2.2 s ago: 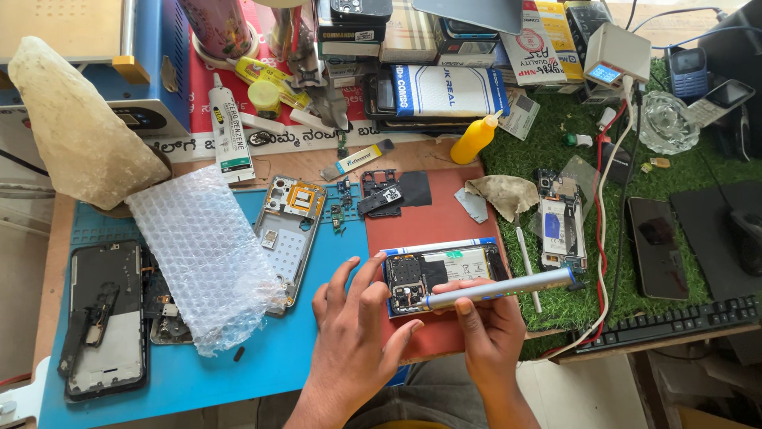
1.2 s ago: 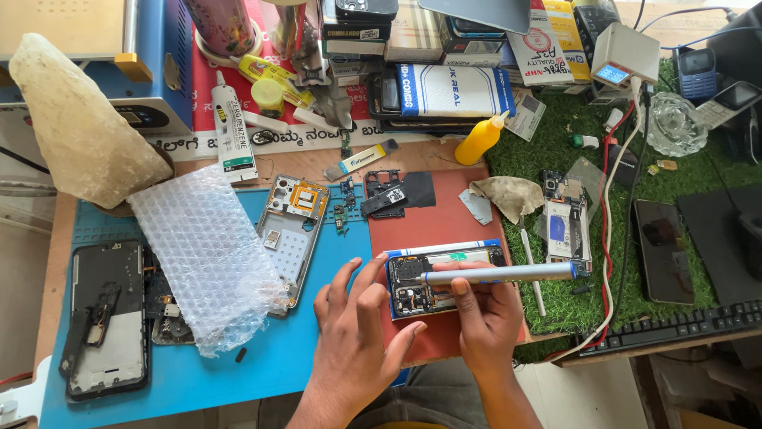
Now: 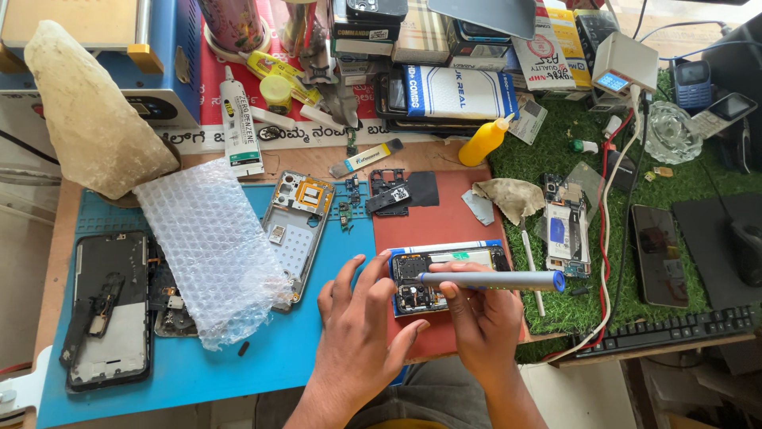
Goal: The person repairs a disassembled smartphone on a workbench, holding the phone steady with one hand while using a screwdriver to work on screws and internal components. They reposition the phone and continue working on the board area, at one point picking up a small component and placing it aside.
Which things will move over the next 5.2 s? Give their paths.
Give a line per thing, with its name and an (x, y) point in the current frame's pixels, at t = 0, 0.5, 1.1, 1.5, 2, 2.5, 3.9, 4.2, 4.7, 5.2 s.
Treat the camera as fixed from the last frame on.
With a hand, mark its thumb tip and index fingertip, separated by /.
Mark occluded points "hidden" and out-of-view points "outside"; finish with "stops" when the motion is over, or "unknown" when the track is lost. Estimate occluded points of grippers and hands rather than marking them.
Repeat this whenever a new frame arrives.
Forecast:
silver electric screwdriver with blue cap: (491, 280) (489, 280) (497, 264) (493, 265) (433, 262) (426, 259) (501, 222) (509, 234) stops
left hand: (418, 327)/(390, 287) (419, 323)/(398, 275) (426, 331)/(388, 266) (423, 329)/(386, 262) (424, 327)/(388, 258) (426, 325)/(388, 257) (418, 326)/(384, 259) (417, 324)/(383, 258) (409, 317)/(374, 256) (412, 321)/(371, 256)
right hand: (445, 285)/(448, 268) (445, 286)/(448, 269) (457, 274)/(458, 263) (450, 276)/(457, 262) (413, 282)/(419, 269) (414, 280)/(415, 265) (514, 254)/(526, 246) (695, 329)/(707, 324) (662, 353)/(669, 343) (648, 362)/(658, 349)

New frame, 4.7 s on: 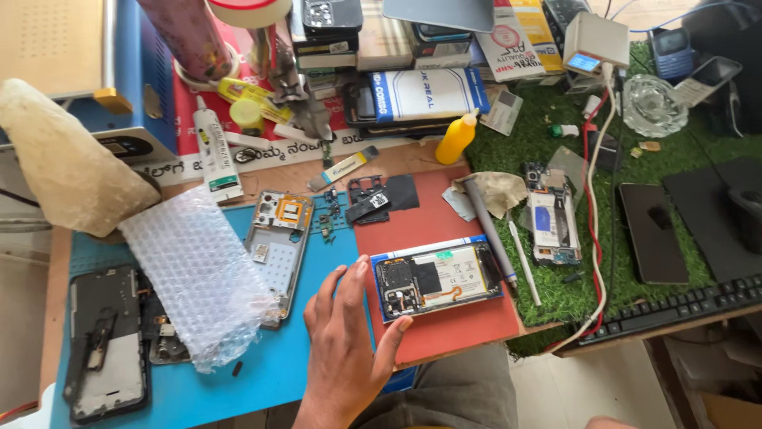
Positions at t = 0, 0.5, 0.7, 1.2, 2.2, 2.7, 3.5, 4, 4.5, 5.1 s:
left hand: (405, 321)/(361, 264) (408, 325)/(358, 264) (410, 326)/(360, 265) (407, 329)/(362, 276) (376, 311)/(375, 305) (369, 305)/(373, 289) (366, 319)/(369, 317) (358, 326)/(359, 323) (363, 318)/(368, 302) (370, 313)/(384, 306)
right hand: (666, 332)/(674, 321) (653, 342)/(663, 328) (642, 337)/(656, 322) (487, 299)/(511, 276) (458, 306)/(473, 281) (457, 306)/(472, 282) unknown

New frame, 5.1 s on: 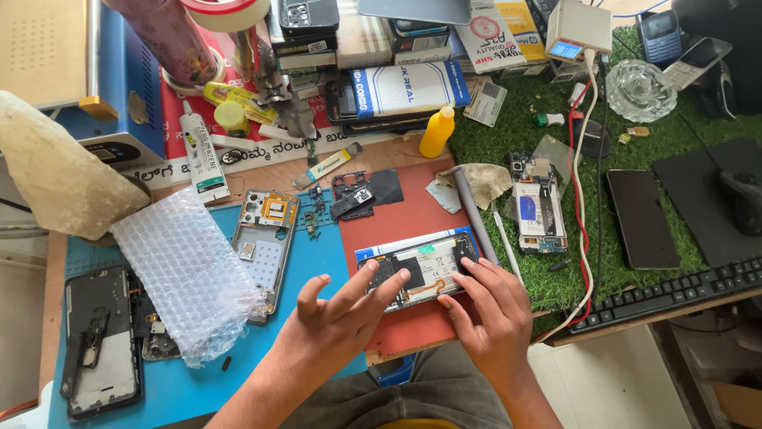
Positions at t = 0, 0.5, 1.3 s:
left hand: (363, 308)/(376, 300) (347, 312)/(363, 301) (352, 341)/(353, 339)

